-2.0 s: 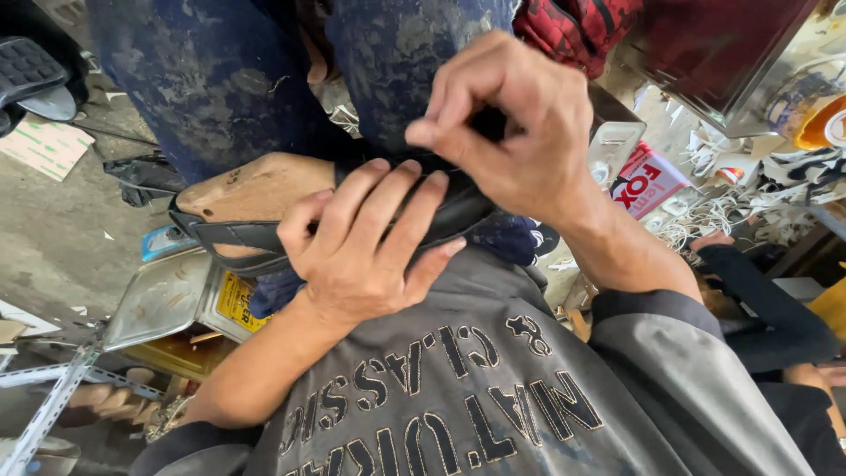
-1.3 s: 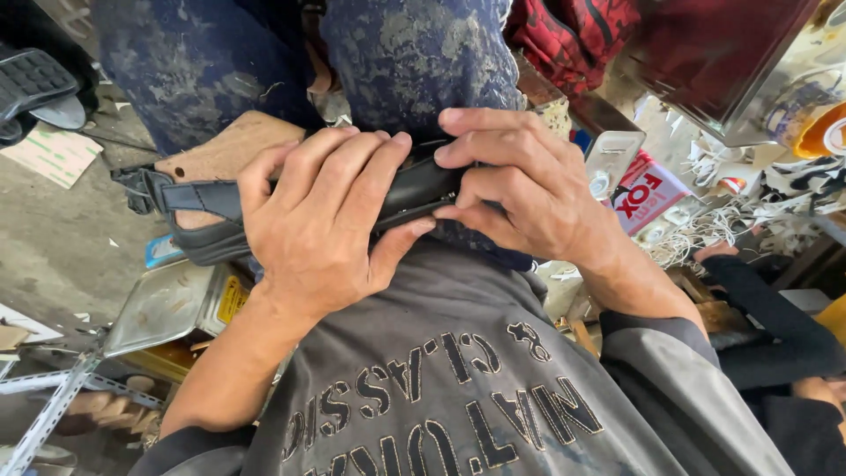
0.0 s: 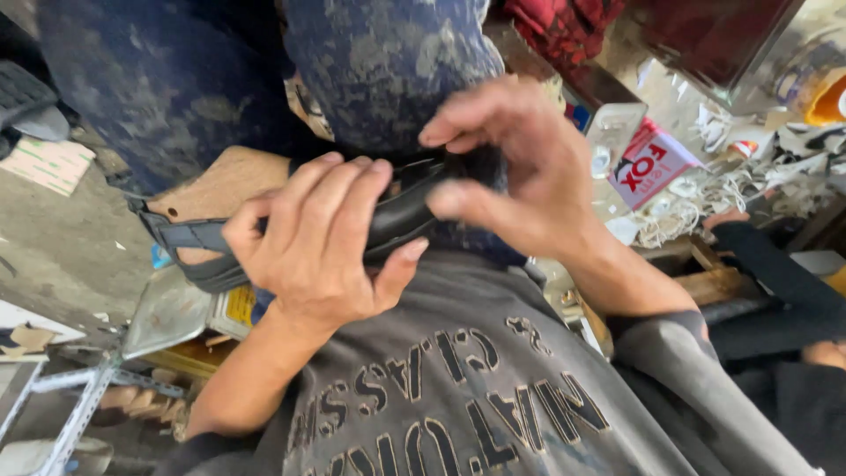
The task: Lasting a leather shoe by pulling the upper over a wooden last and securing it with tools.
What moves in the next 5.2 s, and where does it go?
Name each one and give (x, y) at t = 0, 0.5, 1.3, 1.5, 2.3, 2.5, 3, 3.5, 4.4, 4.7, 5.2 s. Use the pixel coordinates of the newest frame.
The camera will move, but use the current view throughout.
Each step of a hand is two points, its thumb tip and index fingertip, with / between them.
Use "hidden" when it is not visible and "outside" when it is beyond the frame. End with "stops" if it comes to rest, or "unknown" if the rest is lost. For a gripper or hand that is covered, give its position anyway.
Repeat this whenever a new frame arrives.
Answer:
black leather shoe on wooden last: (304, 214) (306, 212) (304, 212) (302, 212) (304, 208) (308, 207) (308, 206) (298, 206) (265, 205) (265, 207) (271, 223)
left hand: (420, 248)/(384, 172) (424, 237)/(377, 157) (422, 236)/(379, 156) (421, 236)/(378, 155) (416, 235)/(376, 151) (406, 234)/(378, 153) (406, 230)/(374, 155) (402, 231)/(366, 152) (377, 230)/(345, 152) (366, 226)/(341, 161) (380, 243)/(342, 167)
right hand: (436, 171)/(474, 109) (448, 222)/(463, 185) (435, 221)/(454, 199) (434, 220)/(457, 195) (428, 216)/(464, 203) (426, 222)/(460, 200) (425, 218)/(455, 190) (427, 221)/(423, 118) (356, 236)/(386, 204) (354, 240)/(370, 181) (393, 226)/(390, 99)

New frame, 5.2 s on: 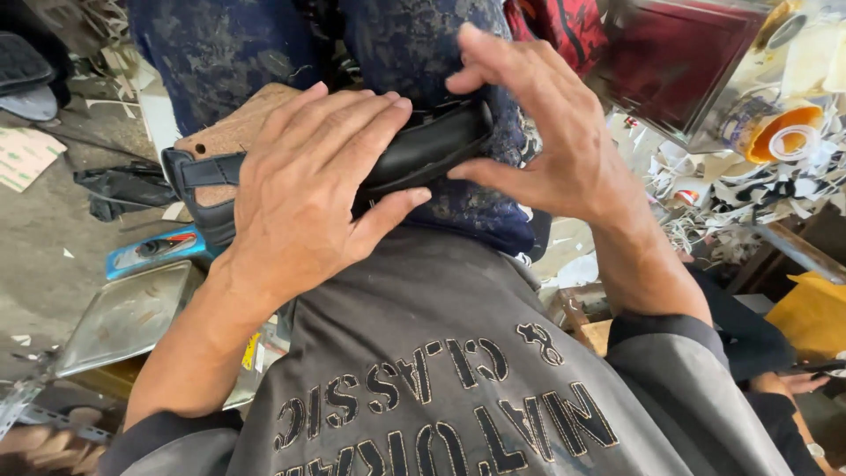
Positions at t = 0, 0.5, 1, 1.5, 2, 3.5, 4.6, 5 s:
black leather shoe on wooden last: (328, 159) (355, 151) (357, 143) (368, 143) (370, 130) (340, 248) (345, 244) (343, 238)
left hand: (431, 189)/(404, 110) (442, 173)/(420, 107) (456, 165)/(432, 113) (462, 158)/(439, 111) (500, 137)/(453, 101) (362, 358)/(312, 281) (359, 360)/(314, 288) (354, 358)/(309, 290)
right hand: (443, 175)/(469, 37) (458, 167)/(515, 33) (461, 166)/(510, 45) (460, 170)/(509, 53) (480, 151)/(509, 54) (379, 318)/(398, 264) (382, 349)/(393, 240) (373, 336)/(407, 244)

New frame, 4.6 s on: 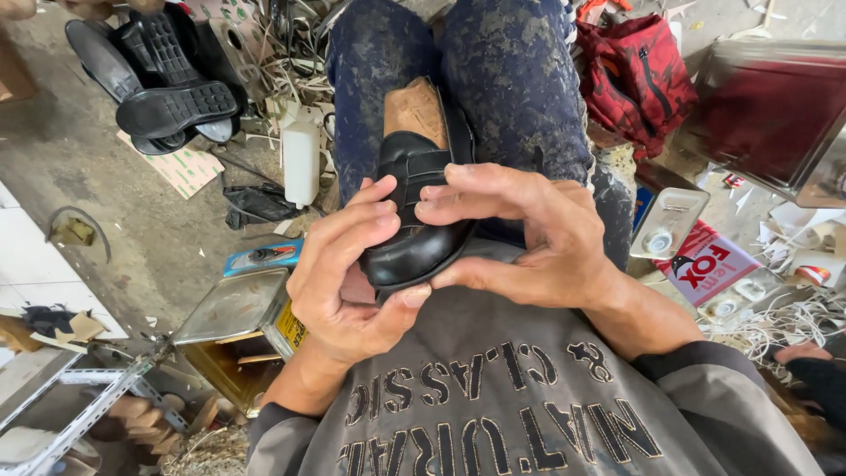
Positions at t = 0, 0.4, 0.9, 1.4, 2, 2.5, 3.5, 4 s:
black leather shoe on wooden last: (418, 185) (417, 185) (414, 183) (383, 176) (385, 179) (383, 179) (383, 175) (373, 169)
left hand: (415, 284)/(389, 223) (411, 285)/(385, 225) (416, 286)/(388, 230) (356, 278)/(333, 222) (354, 293)/(337, 240) (361, 282)/(335, 239) (352, 268)/(321, 236) (341, 262)/(301, 235)
right hand: (435, 286)/(455, 179) (429, 281)/(466, 187) (428, 288)/(466, 190) (411, 225)/(428, 157) (388, 281)/(406, 250) (378, 275)/(402, 229) (381, 269)/(391, 177) (372, 258)/(363, 173)

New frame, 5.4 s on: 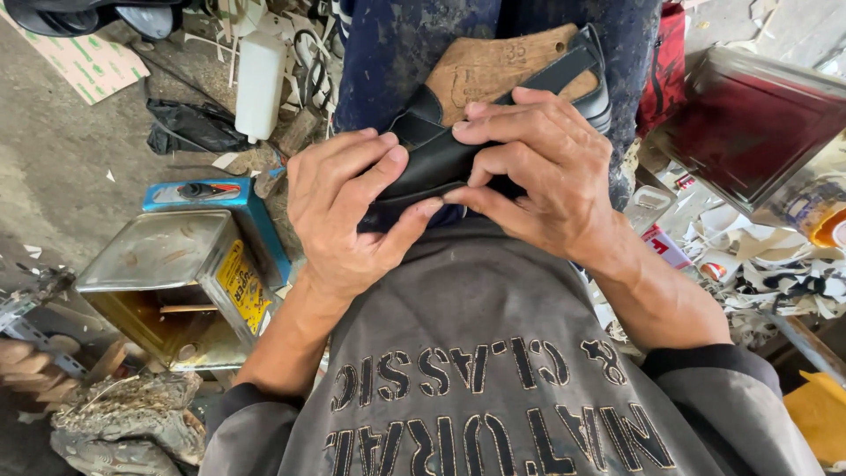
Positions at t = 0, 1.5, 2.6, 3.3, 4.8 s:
black leather shoe on wooden last: (469, 132) (483, 121) (487, 115) (484, 123) (488, 112)
left hand: (432, 192)/(401, 154) (470, 176)/(450, 119) (470, 178)/(446, 133) (479, 181)/(440, 137) (488, 175)/(454, 125)
right hand: (444, 184)/(479, 176) (492, 146)/(506, 157) (527, 171)/(559, 85) (494, 168)/(539, 150) (504, 155)/(528, 59)

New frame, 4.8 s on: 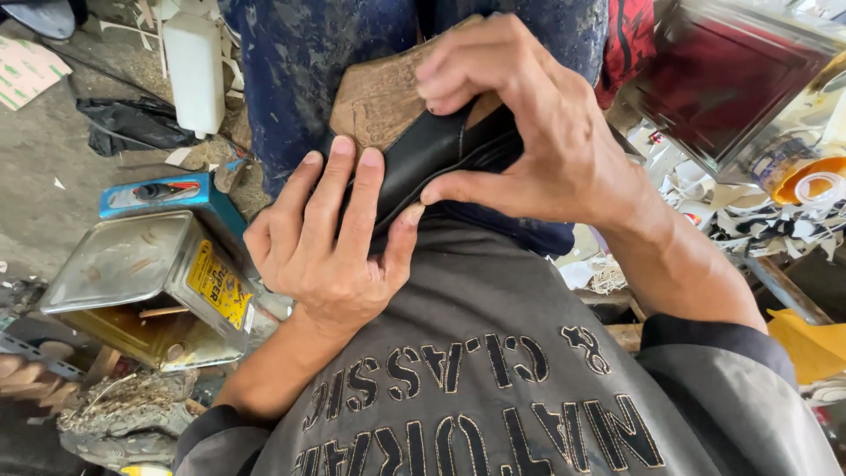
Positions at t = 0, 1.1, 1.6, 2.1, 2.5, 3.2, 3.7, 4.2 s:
black leather shoe on wooden last: (403, 143) (412, 146) (439, 220) (352, 70) (435, 33) (441, 52) (439, 59) (431, 57)
cobbler's hammer with wooden handle: hidden hidden hidden hidden (627, 164) (643, 263) (662, 242) (636, 234)
left hand: (414, 206)/(374, 151) (415, 211)/(379, 154) (448, 267)/(415, 178) (332, 91)/(320, 44) (420, 27)/outside (429, 20)/outside (422, 19)/outside (421, 29)/outside
right hand: (420, 194)/(433, 89) (448, 191)/(486, 127) unknown

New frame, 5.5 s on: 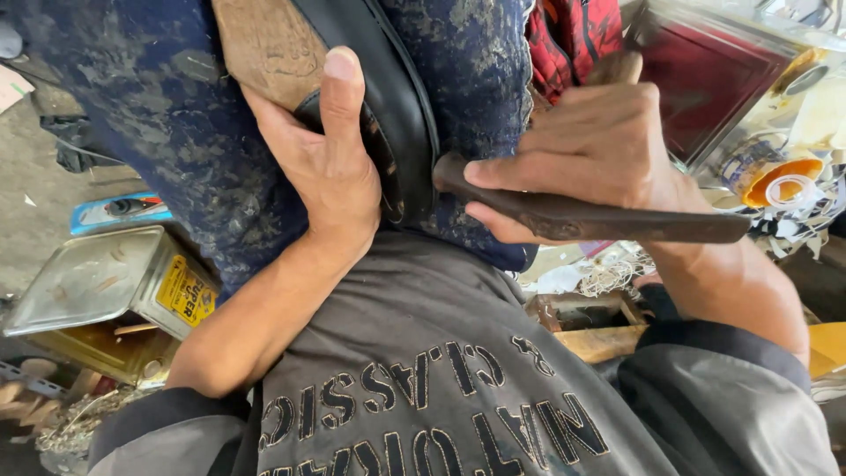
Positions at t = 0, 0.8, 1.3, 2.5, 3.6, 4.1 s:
black leather shoe on wooden last: (346, 77) (334, 60) (333, 61) (338, 58) (335, 51) (338, 48)
cobbler's hammer with wooden handle: (575, 205) (561, 203) (568, 192) (549, 183) (564, 115) (557, 84)
left hand: (333, 66)/(263, 23) (339, 75)/(261, 30) (338, 81)/(260, 36) (336, 94)/(282, 42) (346, 98)/(269, 35) (343, 99)/(273, 34)
right hand: (463, 201)/(472, 169) (466, 192)/(475, 161) (468, 189)/(478, 152) (460, 179)/(467, 147) (449, 144)/(453, 112) (427, 129)/(435, 98)

